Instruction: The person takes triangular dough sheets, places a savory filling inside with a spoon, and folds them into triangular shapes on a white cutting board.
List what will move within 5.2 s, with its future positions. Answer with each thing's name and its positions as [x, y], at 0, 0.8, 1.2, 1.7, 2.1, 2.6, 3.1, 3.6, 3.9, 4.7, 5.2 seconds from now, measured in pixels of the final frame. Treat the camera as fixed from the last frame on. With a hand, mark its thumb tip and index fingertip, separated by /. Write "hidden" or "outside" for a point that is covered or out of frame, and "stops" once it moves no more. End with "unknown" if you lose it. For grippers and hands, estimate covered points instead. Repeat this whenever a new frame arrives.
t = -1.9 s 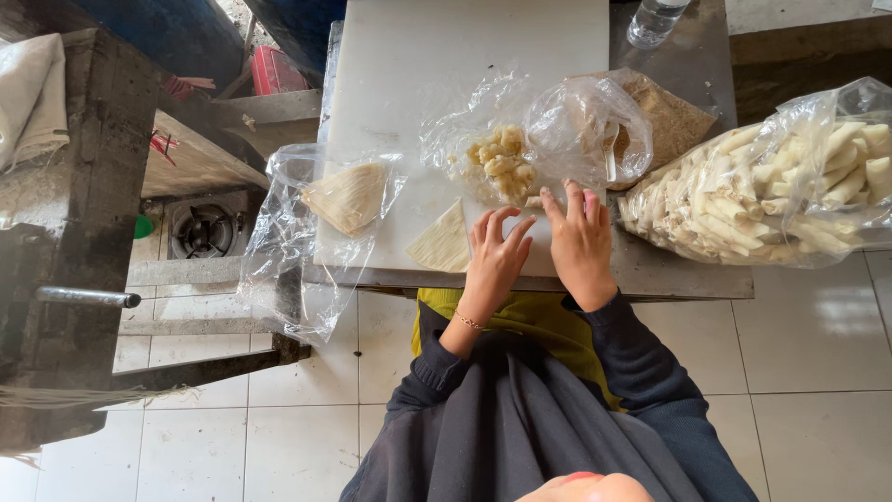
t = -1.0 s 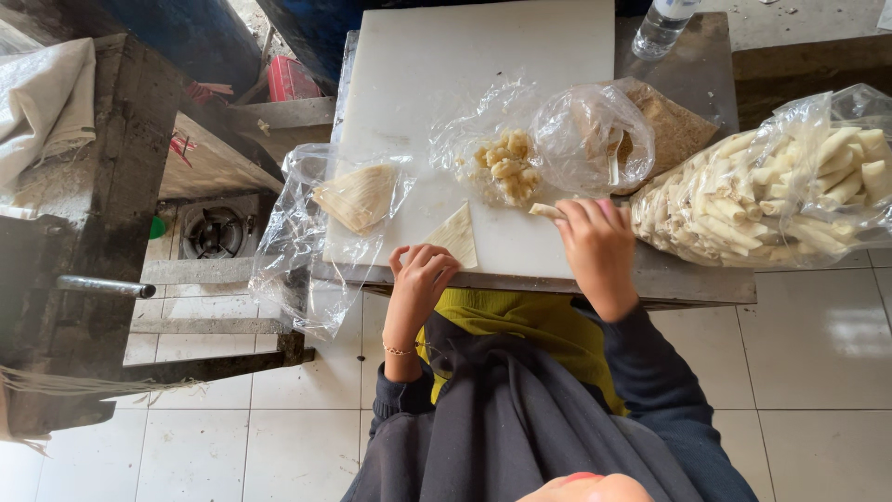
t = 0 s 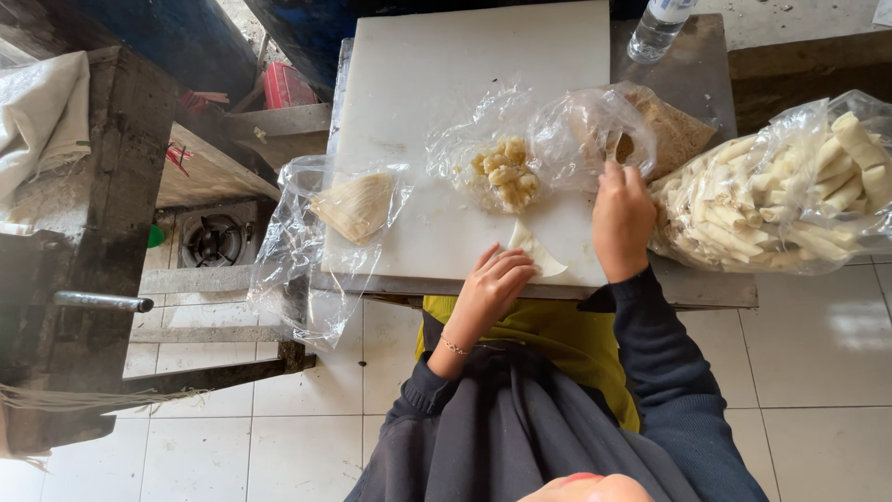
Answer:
white plastic spoon: [612, 151] [623, 167] [590, 234] [564, 279] [569, 275] [609, 229] [613, 159] stops
left hand: [528, 279]/[533, 272] [519, 278]/[522, 271] [520, 278]/[522, 275] [526, 279]/[527, 268] [528, 283]/[526, 257] [530, 288]/[535, 264] [533, 287]/[543, 271] [533, 287]/[539, 274] [534, 287]/[538, 275] [529, 249]/[527, 243] [537, 265]/[536, 258]
right hand: [604, 177]/[610, 162] [624, 202]/[627, 184] [614, 276]/[610, 263] [598, 312]/[590, 305] [600, 307]/[596, 303] [638, 263]/[636, 252] [602, 199]/[624, 168] [560, 290]/[564, 265] [552, 297]/[551, 267] [544, 248]/[545, 241] [548, 254]/[547, 241]

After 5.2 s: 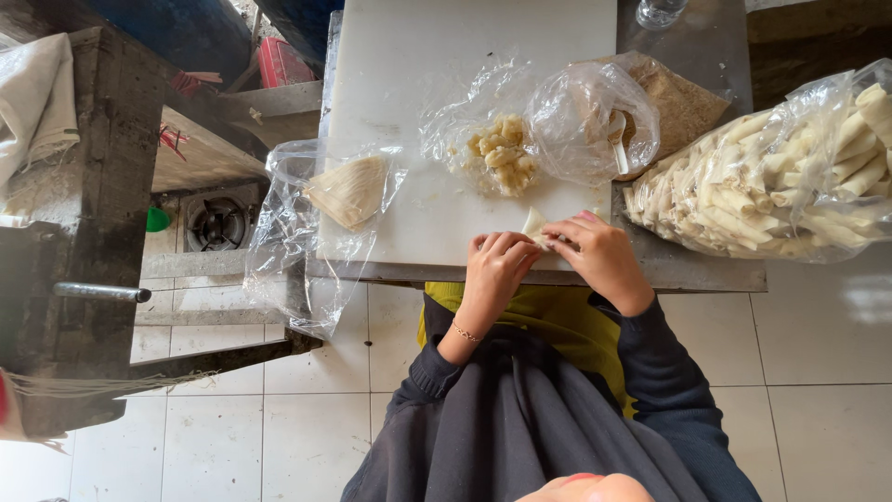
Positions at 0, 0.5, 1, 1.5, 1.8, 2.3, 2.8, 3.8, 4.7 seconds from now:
left hand: [537, 255]/[536, 248] [535, 248]/[533, 241] [538, 246]/[538, 239] [536, 245]/[538, 237] [539, 243]/[536, 236] [535, 238]/[534, 227] [530, 237]/[531, 221] [534, 243]/[536, 232] [533, 241]/[534, 222]

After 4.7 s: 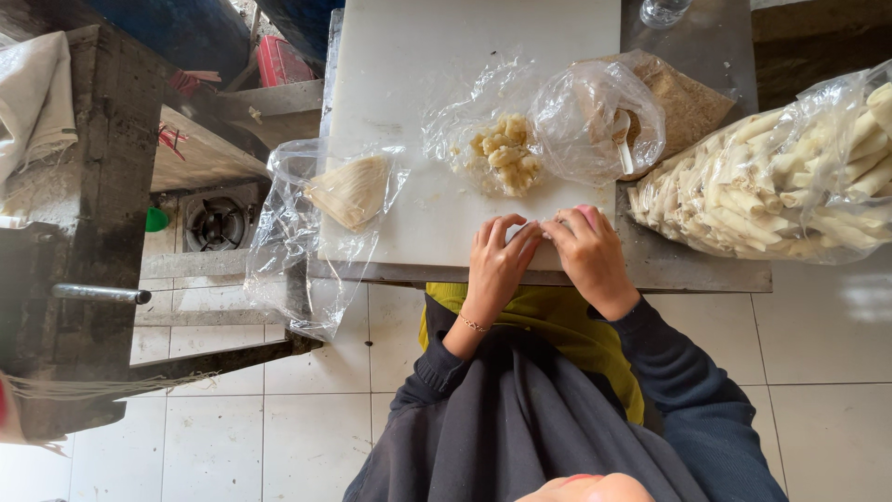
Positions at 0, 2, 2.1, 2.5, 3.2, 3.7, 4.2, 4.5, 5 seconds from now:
clear plastic bag of dough sheets: [333, 212] [333, 212] [333, 212] [326, 209] [328, 204] [329, 207] [329, 210] [322, 232] [318, 235]
triangular dough sheet: hidden hidden hidden hidden hidden hidden [334, 199] [311, 290] [366, 312]
left hand: [534, 242]/[535, 223] [274, 331]/[268, 321] [290, 316]/[290, 306] [284, 275]/[285, 272] [320, 190]/[302, 180] [322, 193]/[309, 186] [305, 204]/[298, 189] [295, 307]/[287, 292] [337, 332]/[339, 323]

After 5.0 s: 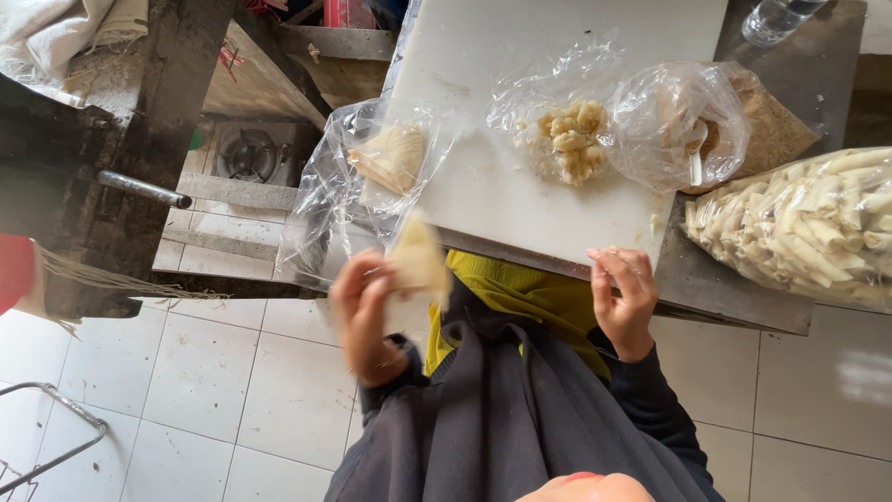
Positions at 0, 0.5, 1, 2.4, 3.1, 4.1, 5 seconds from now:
triangular dough sheet: [417, 262] [577, 227] [546, 215] [533, 209] [535, 213] [534, 208] [523, 212]
triangular dough sheet: hidden hidden hidden [629, 206] [629, 211] [632, 230] [632, 230]
triangular dough sheet: hidden hidden hidden hidden hidden [650, 218] [606, 204]
left hand: [384, 275]/[389, 267] [567, 215]/[564, 187] [515, 228]/[507, 221] [533, 243]/[536, 234] [528, 238]/[528, 229] [570, 246]/[570, 238] [502, 229]/[497, 223]
right hand: [596, 259]/[592, 247] [605, 238]/[628, 204] [548, 248]/[548, 233] [575, 256]/[578, 229] [601, 250]/[602, 240] [628, 257]/[644, 240] [574, 248]/[579, 239]

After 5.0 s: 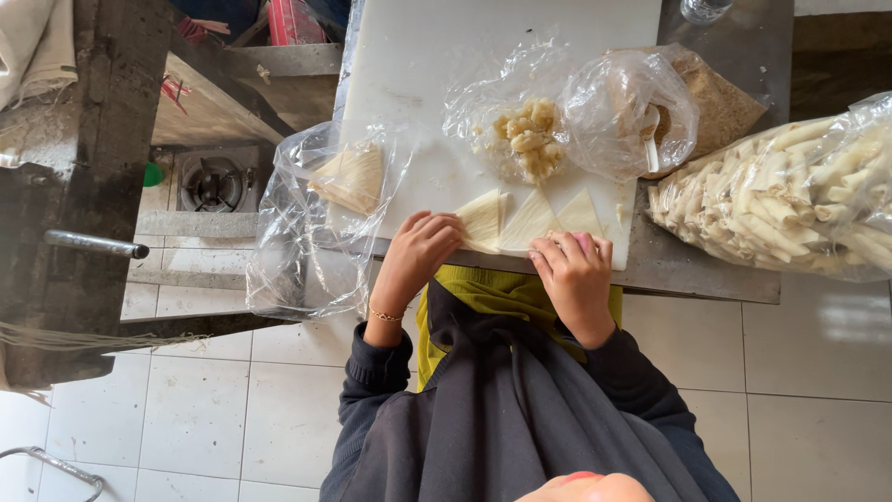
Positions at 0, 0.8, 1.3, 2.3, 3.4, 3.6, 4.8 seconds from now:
triangular dough sheet: [477, 223] [443, 225] [442, 224] [452, 214] [412, 209] stops
triangular dough sheet: [531, 226] [518, 240] stops
triangular dough sheet: hidden hidden hidden [478, 228] [534, 204] [581, 192] [548, 217]
left hand: [460, 242]/[453, 237] [431, 258]/[423, 240] [432, 238]/[420, 210] [436, 211]/[430, 208] [460, 227]/[455, 226] [468, 219]/[460, 220] [466, 252]/[461, 249]
right hand: [532, 251]/[535, 243] [451, 273]/[448, 249] [464, 226]/[466, 221] [493, 245]/[492, 237] [560, 201]/[562, 193] [601, 205]/[608, 199] [569, 227]/[573, 219]

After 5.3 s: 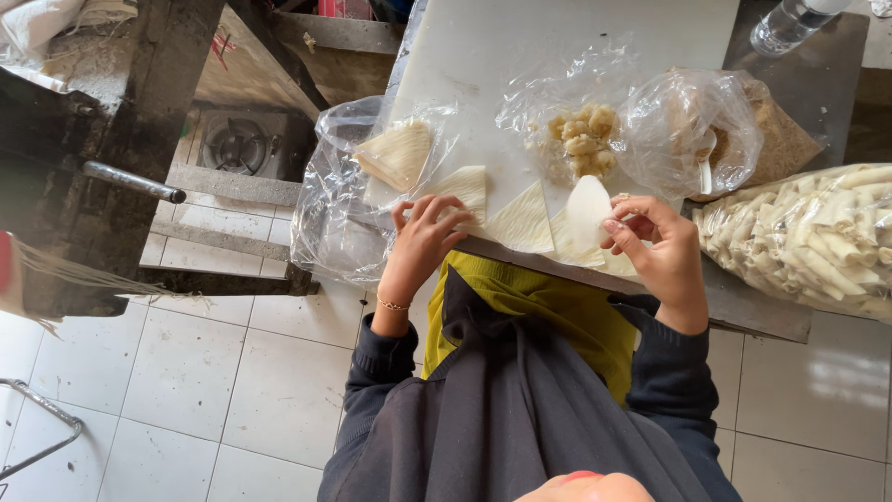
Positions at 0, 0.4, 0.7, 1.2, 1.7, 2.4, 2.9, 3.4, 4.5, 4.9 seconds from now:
triangular dough sheet: [459, 194] [466, 198] [473, 206] stops
triangular dough sheet: [573, 240] [573, 240] [573, 240] [573, 240] [573, 240] [573, 240] [573, 240] [573, 240] [573, 240] [617, 233]
triangular dough sheet: [588, 209] [581, 217] [580, 212] [506, 169] [471, 162] stops
small lump of pale yellow paste: hidden hidden hidden hidden hidden hidden [579, 176] [588, 184] [616, 203] [638, 206]
left hand: [464, 236]/[467, 220] [471, 224]/[468, 222] [479, 239]/[474, 234] [468, 233]/[462, 220] [446, 206]/[444, 181] [526, 204]/[534, 183] [560, 198]/[564, 172] [556, 199]/[563, 172] [566, 211]/[570, 197] [589, 257]/[596, 241]
right hand: [609, 225]/[613, 215] [605, 225]/[608, 215] [604, 221]/[607, 212] [522, 150]/[520, 145] [473, 199]/[457, 184] [609, 176]/[581, 155] [597, 177]/[578, 168] [608, 190]/[585, 188] [618, 213]/[623, 202] [644, 212]/[645, 198]

